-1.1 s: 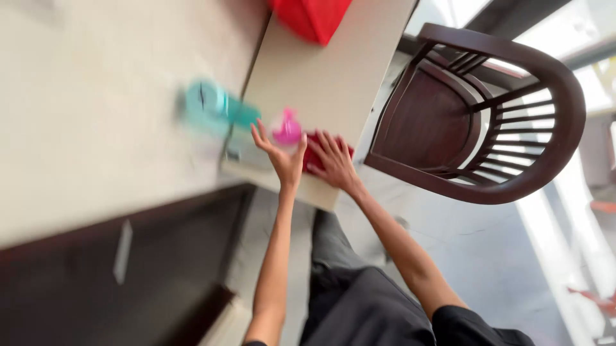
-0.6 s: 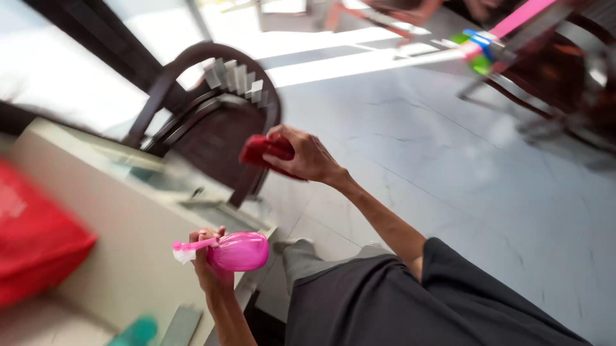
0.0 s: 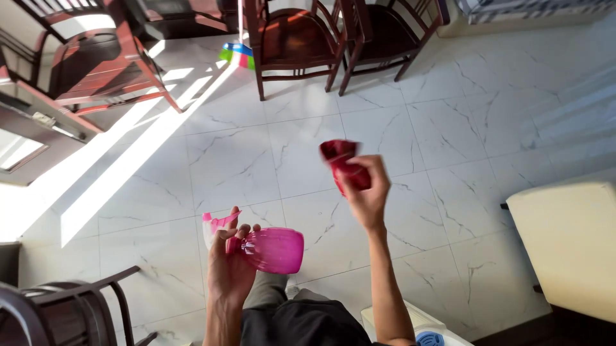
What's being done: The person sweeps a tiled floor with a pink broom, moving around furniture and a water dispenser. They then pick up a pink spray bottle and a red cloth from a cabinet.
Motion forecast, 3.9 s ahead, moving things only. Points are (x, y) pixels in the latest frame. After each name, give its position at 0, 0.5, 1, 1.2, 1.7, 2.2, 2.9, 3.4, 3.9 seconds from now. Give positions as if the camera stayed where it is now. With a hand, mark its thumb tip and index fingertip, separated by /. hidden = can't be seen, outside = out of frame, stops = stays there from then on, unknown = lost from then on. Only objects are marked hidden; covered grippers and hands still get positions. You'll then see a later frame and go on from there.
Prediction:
pink spray bottle: (262, 246) (356, 87) outside outside outside outside outside outside outside
red checked cloth: (345, 165) (477, 107) (515, 15) outside outside outside outside outside outside
left hand: (231, 228)/(238, 209) (344, 49)/(354, 56) outside outside outside outside outside outside outside
right hand: (385, 161)/(364, 158) (482, 94)/(465, 86) (518, 15)/(521, 10) outside outside outside outside outside outside

